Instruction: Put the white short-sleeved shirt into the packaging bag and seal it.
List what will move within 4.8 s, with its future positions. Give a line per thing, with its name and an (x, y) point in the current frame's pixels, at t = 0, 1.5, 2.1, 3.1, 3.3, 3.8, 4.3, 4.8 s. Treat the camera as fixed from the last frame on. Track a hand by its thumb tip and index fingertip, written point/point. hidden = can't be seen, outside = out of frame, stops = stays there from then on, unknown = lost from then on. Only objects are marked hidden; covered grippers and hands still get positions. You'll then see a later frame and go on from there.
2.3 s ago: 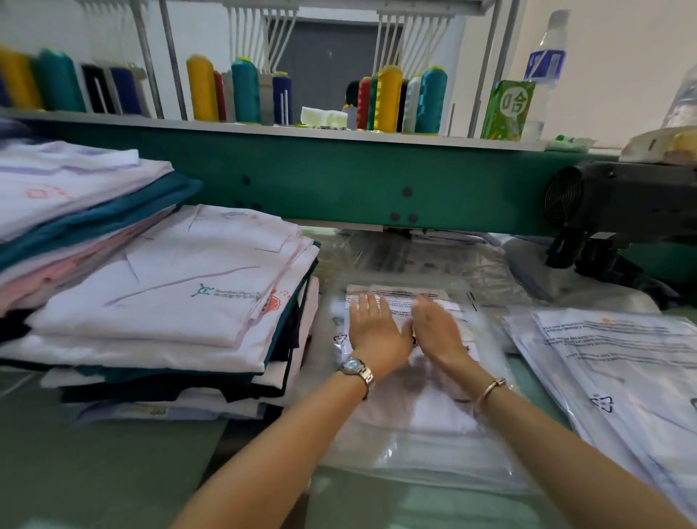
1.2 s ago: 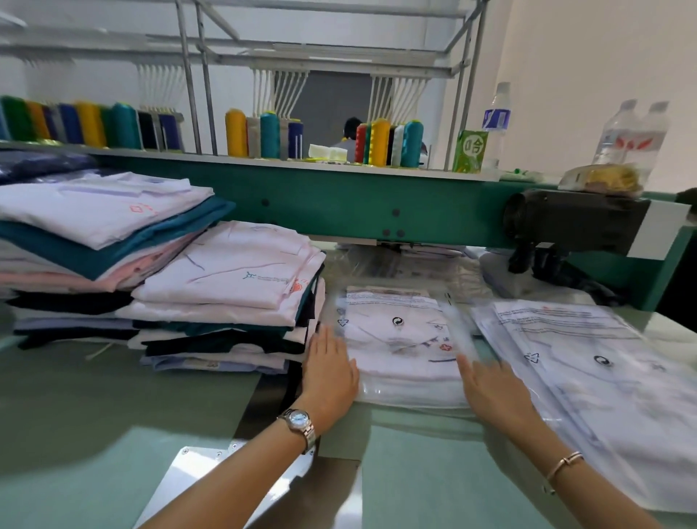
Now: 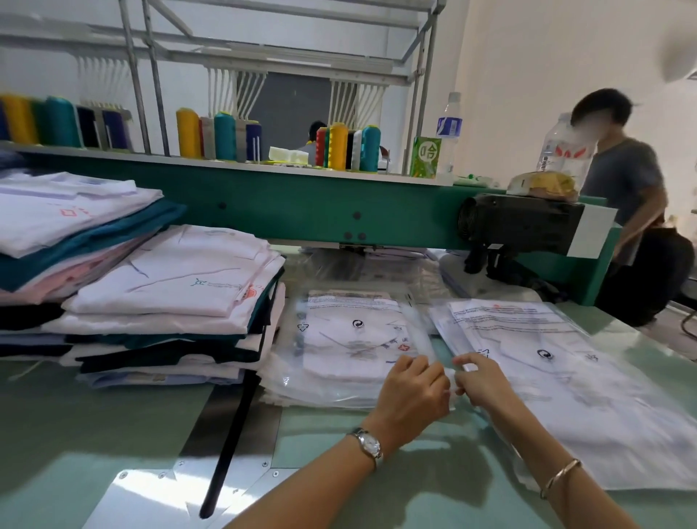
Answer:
clear bag packed with white shirt: (357, 347) (356, 347) (360, 346) (369, 342) (395, 323) (544, 347) (577, 376) (564, 378)
left hand: (440, 386)/(437, 392) (299, 342)/(307, 325) (298, 348)/(294, 348) (315, 315)/(320, 289) (342, 299)/(339, 273) (469, 324)/(455, 292) (503, 379)/(483, 342) (505, 371)/(468, 335)
right hand: (462, 380)/(452, 363) (452, 359)/(457, 376) (424, 343)/(422, 340) (410, 308)/(408, 306) (437, 288)/(434, 288) (594, 297)/(581, 296) (650, 349)/(633, 346) (625, 361)/(622, 359)

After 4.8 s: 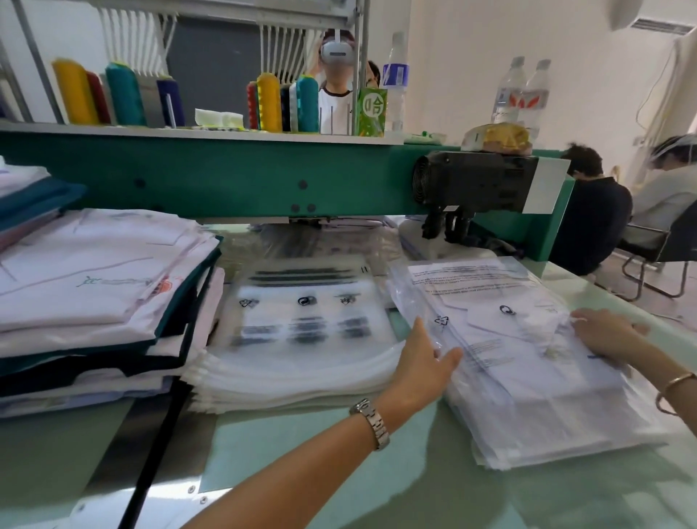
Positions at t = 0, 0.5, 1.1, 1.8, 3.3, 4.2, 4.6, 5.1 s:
clear bag packed with white shirt: (521, 344) (482, 340) stops
left hand: (460, 345)/(422, 309) (321, 347)/(326, 318) (203, 359)/(204, 338) (208, 365)/(201, 363) (195, 362)/(188, 366) (195, 362)/(189, 361) (194, 362)/(188, 361) (198, 353)/(200, 336)
right hand: (579, 318)/(576, 315) (390, 304)/(388, 298) (242, 370)/(249, 376) (247, 368)/(242, 357) (393, 364)/(387, 357) (299, 353)/(301, 348) (299, 363)/(298, 367) (307, 362)/(308, 366)

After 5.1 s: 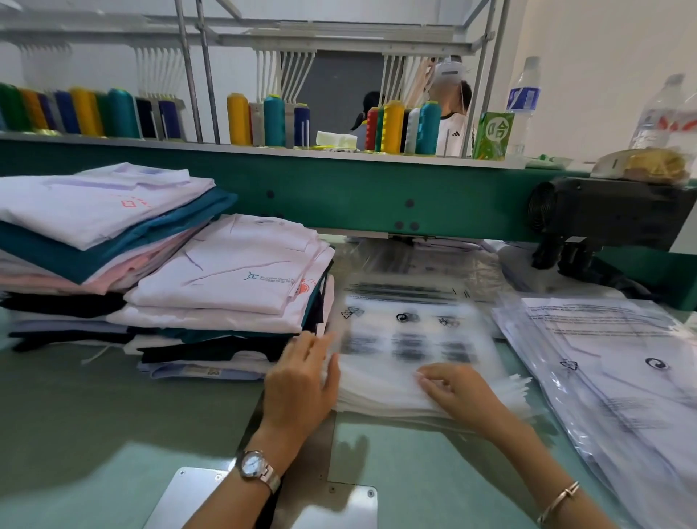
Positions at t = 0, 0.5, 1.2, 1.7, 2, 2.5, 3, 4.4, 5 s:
white short-sleeved shirt with green logo: (231, 264) (231, 264) (231, 264) (231, 264) (231, 264) (226, 260) (249, 283) (324, 327) (441, 386)
clear plastic packaging bag: (412, 340) (410, 339) (408, 335) (409, 344) (410, 345) (413, 346) (372, 345) stops
left hand: (333, 352)/(333, 337) (394, 415)/(393, 390) (387, 411)/(392, 385) (324, 322)/(328, 299) (290, 315)/(288, 278) (268, 248)/(276, 254) (322, 258)/(323, 259) (267, 319)/(272, 307) (405, 396)/(445, 354)
right hand: (420, 378)/(418, 382) (415, 366)/(415, 379) (421, 362)/(415, 336) (417, 373)/(409, 360) (415, 378)/(408, 366) (404, 381)/(407, 352) (398, 336)/(383, 324) (373, 332)/(357, 303) (404, 316)/(468, 341)

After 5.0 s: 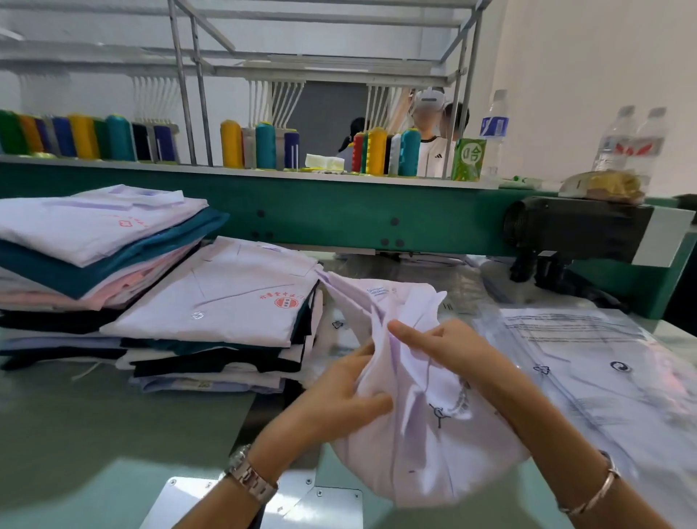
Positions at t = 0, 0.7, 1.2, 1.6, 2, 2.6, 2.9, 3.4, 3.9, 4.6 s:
white short-sleeved shirt with green logo: (419, 387) (450, 396) (487, 392) (496, 399) (495, 412) (503, 450) (510, 447) (511, 439) (502, 433) (451, 398)
clear plastic packaging bag: (343, 338) (343, 338) (343, 338) (387, 348) (375, 358) (420, 334) (417, 335) (413, 341) (418, 346) (394, 336)
left hand: (387, 397)/(422, 356) (458, 419)/(460, 377) (365, 389)/(365, 379) (343, 364)/(370, 349) (352, 375)/(368, 336) (354, 340)/(374, 299) (353, 353)/(388, 307) (355, 349)/(394, 303) (374, 353)/(418, 303) (385, 352)/(441, 307)
right hand: (386, 324)/(444, 345) (425, 359)/(441, 378) (463, 355)/(481, 372) (470, 361)/(491, 380) (480, 391)/(489, 410) (484, 438)/(530, 459) (484, 425)/(518, 437) (475, 405)/(501, 406) (471, 387)/(486, 388) (428, 341)/(428, 332)

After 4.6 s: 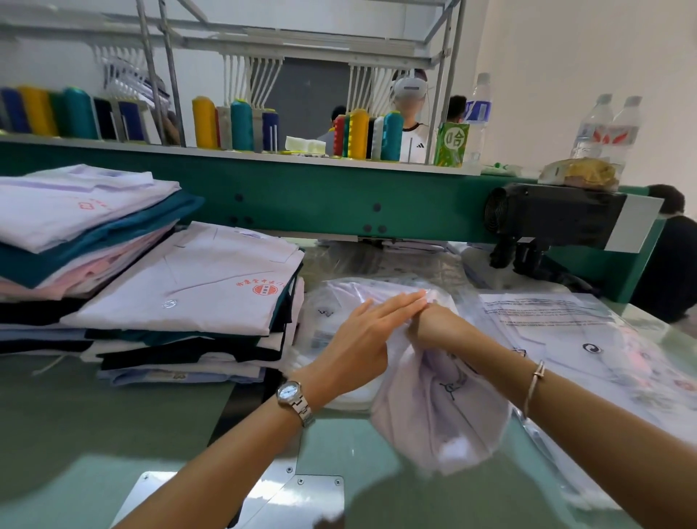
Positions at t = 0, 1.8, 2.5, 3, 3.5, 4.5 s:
white short-sleeved shirt with green logo: (430, 382) (378, 320) (369, 336) (380, 335) stops
clear plastic packaging bag: (370, 322) (337, 315) (338, 319) (353, 327) (363, 335) (361, 332)
left hand: (365, 339)/(422, 293) (352, 374)/(376, 375) (325, 370)/(311, 336) (315, 374)/(305, 373) (289, 395)/(291, 368) (281, 403)/(287, 366)
right hand: (408, 326)/(409, 318) (382, 296)/(384, 306) (379, 291)/(383, 316) (329, 344)/(342, 353) (312, 377)/(317, 359) (335, 375)/(323, 351)

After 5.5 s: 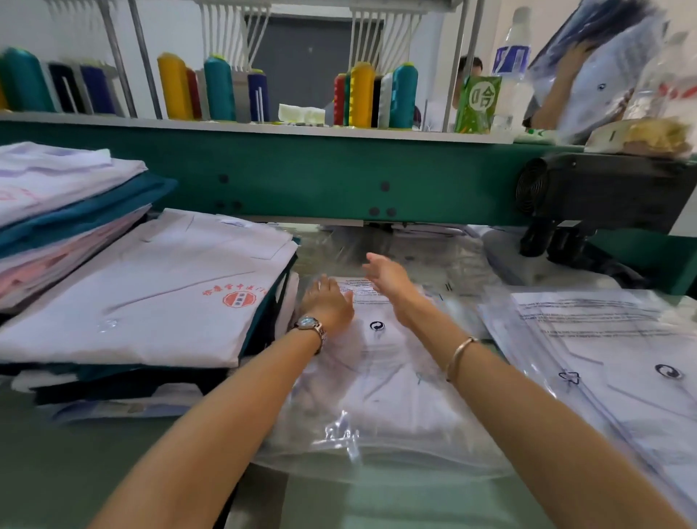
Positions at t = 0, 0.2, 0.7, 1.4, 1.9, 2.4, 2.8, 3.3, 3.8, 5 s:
left hand: (348, 291)/(331, 276) (350, 294)/(338, 271) (351, 305)/(332, 285) (354, 306)/(334, 284) (371, 356)/(359, 307) (340, 377)/(324, 357) (428, 430)/(429, 414) (530, 479)/(517, 469) (455, 454)/(465, 474) (256, 450)/(247, 450)
right hand: (369, 264)/(359, 266) (358, 276)/(358, 262) (354, 299)/(354, 285) (400, 293)/(406, 285) (358, 314)/(349, 322) (435, 367)/(435, 347) (528, 395)/(520, 392) (526, 444)/(525, 403) (531, 447)/(531, 407) (533, 442)/(530, 414)

